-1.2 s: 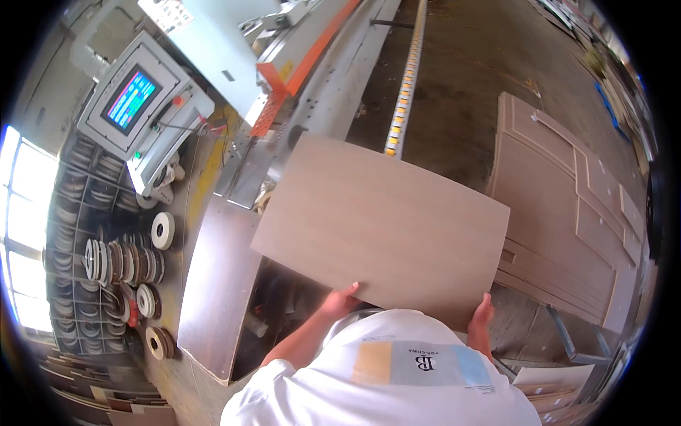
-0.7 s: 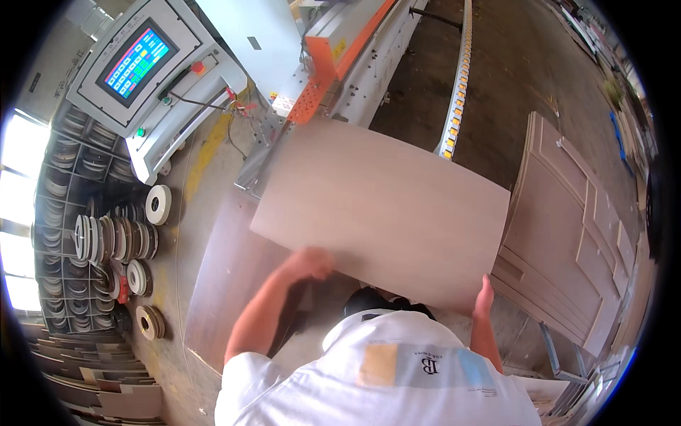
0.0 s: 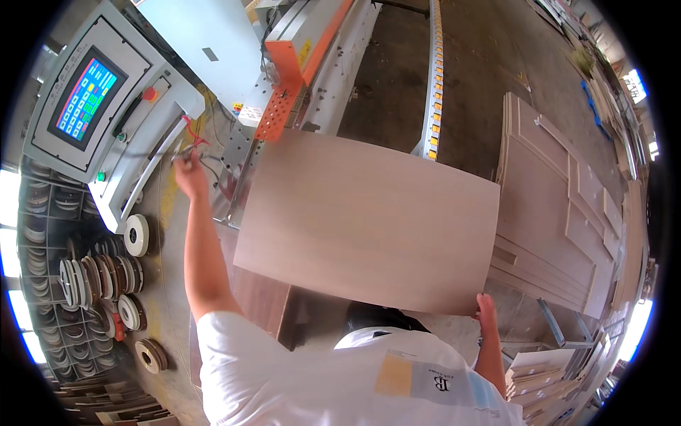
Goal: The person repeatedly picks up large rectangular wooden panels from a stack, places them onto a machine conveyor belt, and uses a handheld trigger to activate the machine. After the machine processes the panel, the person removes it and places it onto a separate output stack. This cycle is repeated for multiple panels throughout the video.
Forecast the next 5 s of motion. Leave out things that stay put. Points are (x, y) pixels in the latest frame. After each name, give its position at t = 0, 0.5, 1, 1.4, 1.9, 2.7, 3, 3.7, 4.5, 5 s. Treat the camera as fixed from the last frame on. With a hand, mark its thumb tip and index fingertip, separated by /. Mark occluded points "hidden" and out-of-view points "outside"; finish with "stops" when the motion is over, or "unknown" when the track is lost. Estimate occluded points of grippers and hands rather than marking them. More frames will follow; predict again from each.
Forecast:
large rectangular wooden panel: (370, 218) (372, 220) (382, 227) (396, 232) (396, 230) (388, 232) (385, 232) (384, 229) (369, 231) (382, 202)
metal air blow gun with hose: (183, 155) (222, 251) (247, 264) (380, 279) (314, 343) (371, 391) (286, 378) (371, 348) (312, 302) (324, 268)
left hand: (195, 151)/(189, 153) (210, 245)/(206, 234) (237, 254)/(225, 248) (359, 274)/(350, 269) (297, 326)/(293, 330) (347, 386)/(337, 376) (278, 366)/(267, 363) (353, 339)/(347, 334) (328, 295)/(319, 283) (332, 267)/(324, 255)
right hand: (480, 296)/(477, 298) (473, 291)/(476, 293) (473, 294)/(472, 289) (478, 291)/(470, 293) (478, 288)/(467, 289) (474, 287)/(464, 289) (473, 286)/(464, 293) (482, 284)/(472, 287) (457, 292)/(456, 291) (455, 274)/(460, 271)

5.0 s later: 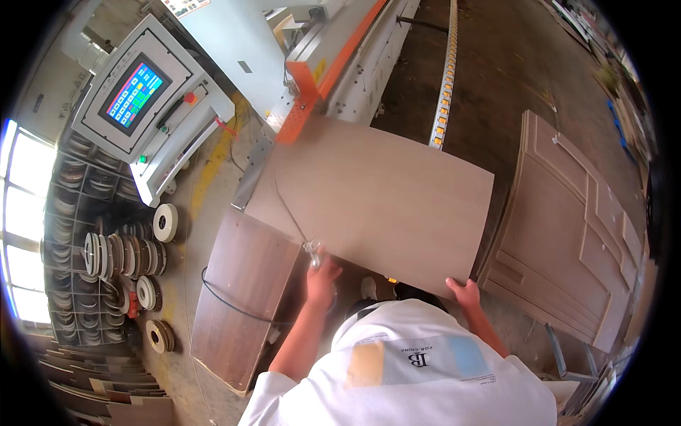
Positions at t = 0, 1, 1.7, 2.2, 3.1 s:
large rectangular wooden panel: (375, 202) (460, 103) stops
metal air blow gun with hose: (313, 250) (209, 187) hidden hidden hidden
left hand: (329, 258)/(324, 248) (220, 182)/(217, 178) (260, 155)/(255, 146) (448, 319)/(455, 318) (482, 283)/(480, 283)
right hand: (449, 281)/(457, 280) (473, 273)/(469, 276) (415, 341)/(405, 345) (425, 354)/(414, 354) (506, 373)/(500, 373)

